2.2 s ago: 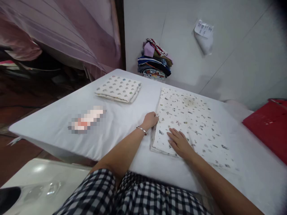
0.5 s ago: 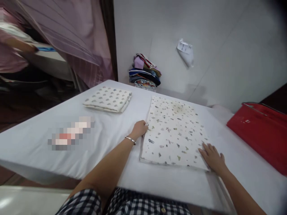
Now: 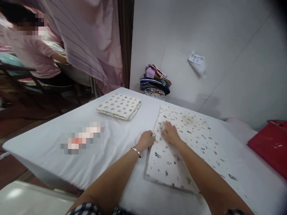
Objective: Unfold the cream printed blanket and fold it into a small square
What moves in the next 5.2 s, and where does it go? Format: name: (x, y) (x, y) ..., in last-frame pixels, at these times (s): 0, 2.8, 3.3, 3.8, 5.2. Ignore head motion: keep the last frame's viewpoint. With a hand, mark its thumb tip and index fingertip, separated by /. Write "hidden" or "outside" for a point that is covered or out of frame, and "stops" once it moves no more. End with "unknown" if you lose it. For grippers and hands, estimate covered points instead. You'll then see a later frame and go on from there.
cream printed blanket: (192, 146) (181, 141) stops
right hand: (163, 130)/(165, 124) (163, 120)/(162, 118) (163, 119)/(163, 120) (161, 121)/(161, 121) (161, 120)/(161, 123)

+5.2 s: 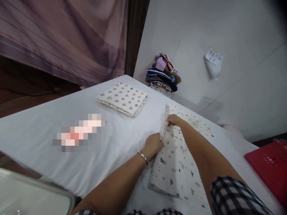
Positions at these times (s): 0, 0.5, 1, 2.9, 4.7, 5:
cream printed blanket: (187, 149) (186, 150) (185, 149) (182, 150) (193, 144) (193, 141)
left hand: (160, 142)/(160, 140) (159, 142)/(159, 140) (160, 142)/(160, 140) (160, 142)/(160, 140) (161, 126)/(160, 127) unknown

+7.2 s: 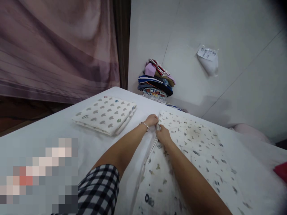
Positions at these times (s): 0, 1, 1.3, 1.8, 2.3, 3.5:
cream printed blanket: (192, 156) (193, 157) (193, 157) (193, 157) (194, 154) (173, 150)

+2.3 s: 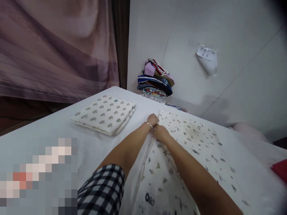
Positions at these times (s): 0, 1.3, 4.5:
cream printed blanket: (193, 153) (172, 150) (177, 149)

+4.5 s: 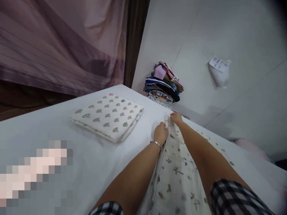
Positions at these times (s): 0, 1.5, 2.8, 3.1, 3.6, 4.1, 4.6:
cream printed blanket: (186, 164) outside outside outside outside outside outside
left hand: (164, 130)/(166, 126) (170, 165)/(170, 155) outside/(166, 188) outside outside outside outside
right hand: (169, 115)/(169, 115) outside outside outside outside unknown

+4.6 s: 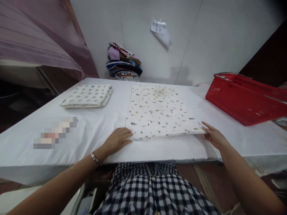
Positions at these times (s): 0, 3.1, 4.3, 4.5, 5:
cream printed blanket: (158, 111) (154, 108) (153, 108) (154, 103) (155, 105)
left hand: (131, 141)/(133, 136) (131, 90)/(129, 89) unknown
right hand: (201, 128)/(201, 123) (175, 91)/(176, 92) (165, 99)/(165, 97) (164, 106)/(163, 104) (169, 111)/(168, 109)

